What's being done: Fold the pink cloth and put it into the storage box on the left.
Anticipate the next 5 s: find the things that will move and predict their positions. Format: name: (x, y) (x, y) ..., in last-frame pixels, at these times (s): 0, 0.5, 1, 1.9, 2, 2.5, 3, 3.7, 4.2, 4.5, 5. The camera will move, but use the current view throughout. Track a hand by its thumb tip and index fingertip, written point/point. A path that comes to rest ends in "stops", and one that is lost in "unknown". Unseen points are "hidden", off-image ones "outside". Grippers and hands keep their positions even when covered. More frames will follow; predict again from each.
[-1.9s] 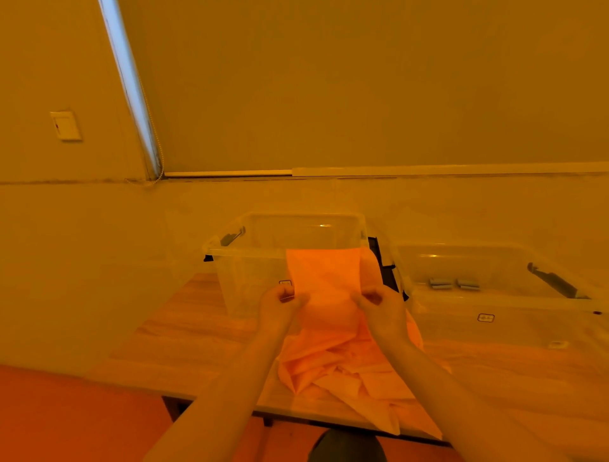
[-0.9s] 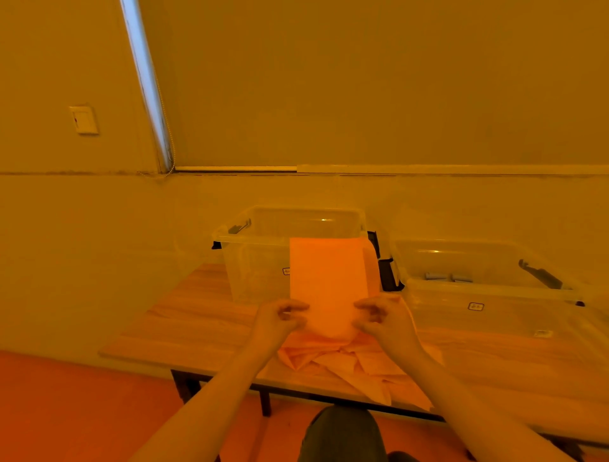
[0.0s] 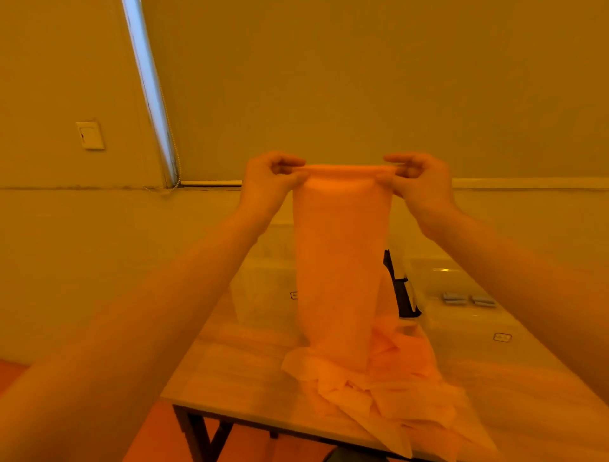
long pink cloth strip: (341, 257) (355, 247) (347, 289) (347, 318) (346, 318) (347, 318) (346, 320) (342, 329) (342, 332) (342, 336) (343, 309)
left hand: (306, 173)/(302, 161) (311, 163)/(306, 152) (314, 231)/(307, 211) (311, 318)/(293, 297) (315, 331)/(300, 311) (324, 348)/(324, 332) (322, 365)/(322, 346) (318, 383)/(317, 370) (328, 397)/(328, 378) (322, 387)/(327, 370) (314, 310)/(317, 304)
right hand: (381, 177)/(386, 156) (383, 159)/(393, 144) (369, 235)/(370, 218) (385, 325)/(392, 306) (383, 337)/(392, 316) (378, 353)/(390, 321) (379, 364)/(381, 330) (366, 384)/(369, 352) (370, 398)/(368, 364) (372, 400)/(375, 377) (376, 324)/(379, 308)

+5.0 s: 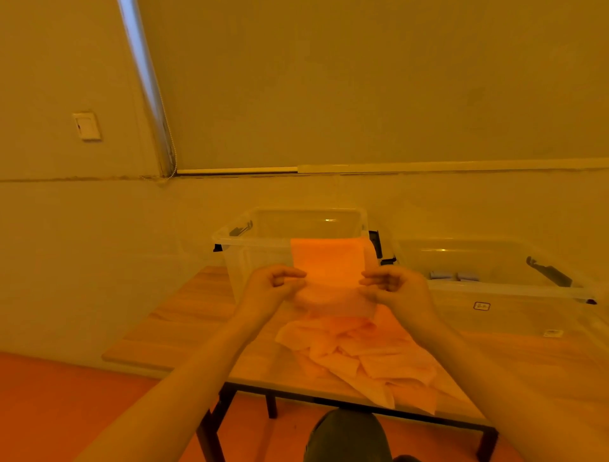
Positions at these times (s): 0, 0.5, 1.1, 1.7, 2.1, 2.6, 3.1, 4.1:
long pink cloth strip: (330, 276) (337, 298) (338, 314) (336, 297) stops
left hand: (303, 278)/(306, 272) (314, 327)/(320, 317) (320, 364)/(327, 365) (313, 340)/(321, 335) (305, 356)/(317, 340) (310, 348)/(315, 338) (314, 367)/(317, 340) (316, 355)/(315, 355)
right hand: (361, 289)/(363, 274) (370, 335)/(386, 314) (379, 367)/(380, 364) (378, 351)/(368, 343) (380, 356)/(367, 343) (374, 361)/(372, 345) (381, 346)/(376, 345) (383, 341)/(378, 347)

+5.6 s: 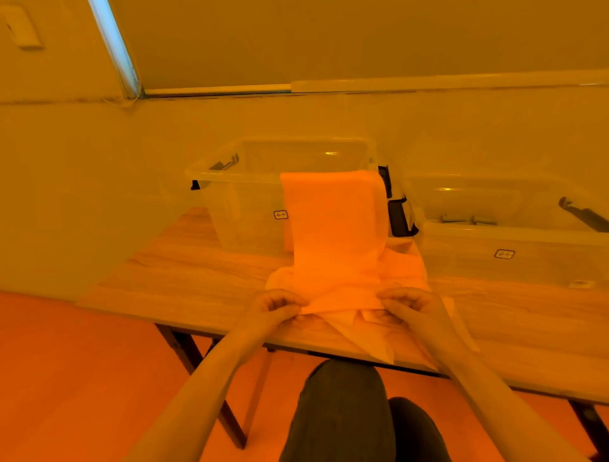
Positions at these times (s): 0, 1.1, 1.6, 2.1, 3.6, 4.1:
left hand: (298, 308)/(307, 303) (298, 305)/(298, 307) (300, 304)/(292, 300) (301, 311)/(298, 303) (301, 312)/(303, 299) (300, 303)/(304, 301)
right hand: (383, 303)/(377, 295) (378, 306)/(376, 303) (378, 307)/(373, 298) (374, 314)/(373, 300) (375, 311)/(375, 296) (382, 301)/(378, 293)

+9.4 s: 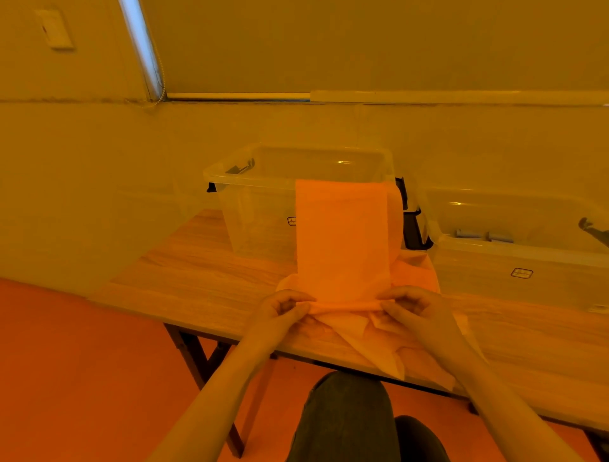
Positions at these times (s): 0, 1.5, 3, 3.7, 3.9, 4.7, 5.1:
left hand: (309, 303)/(316, 299) (310, 307)/(318, 304) (314, 306)/(319, 302) (315, 308)/(318, 310) (313, 308)/(316, 303) (317, 311)/(318, 314) (316, 307)/(319, 308)
right hand: (384, 302)/(378, 295) (383, 309)/(381, 301) (381, 308)/(378, 299) (382, 308)/(379, 303) (382, 310)/(379, 301) (379, 312)/(378, 307) (376, 317)/(375, 305)

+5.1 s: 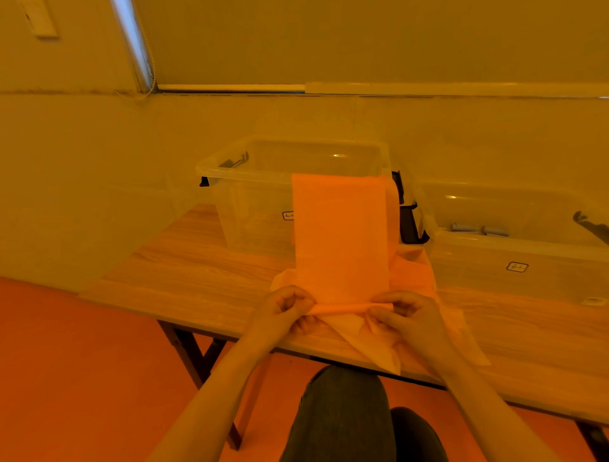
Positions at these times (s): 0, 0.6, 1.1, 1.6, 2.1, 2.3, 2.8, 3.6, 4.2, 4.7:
left hand: (312, 302)/(315, 303) (311, 304)/(314, 299) (315, 309)/(318, 305) (312, 306)/(316, 303) (316, 308)/(318, 306) (320, 310)/(320, 304) (318, 314)/(318, 305) (319, 305)/(319, 308) (325, 308)/(320, 307) (315, 307)/(315, 305)

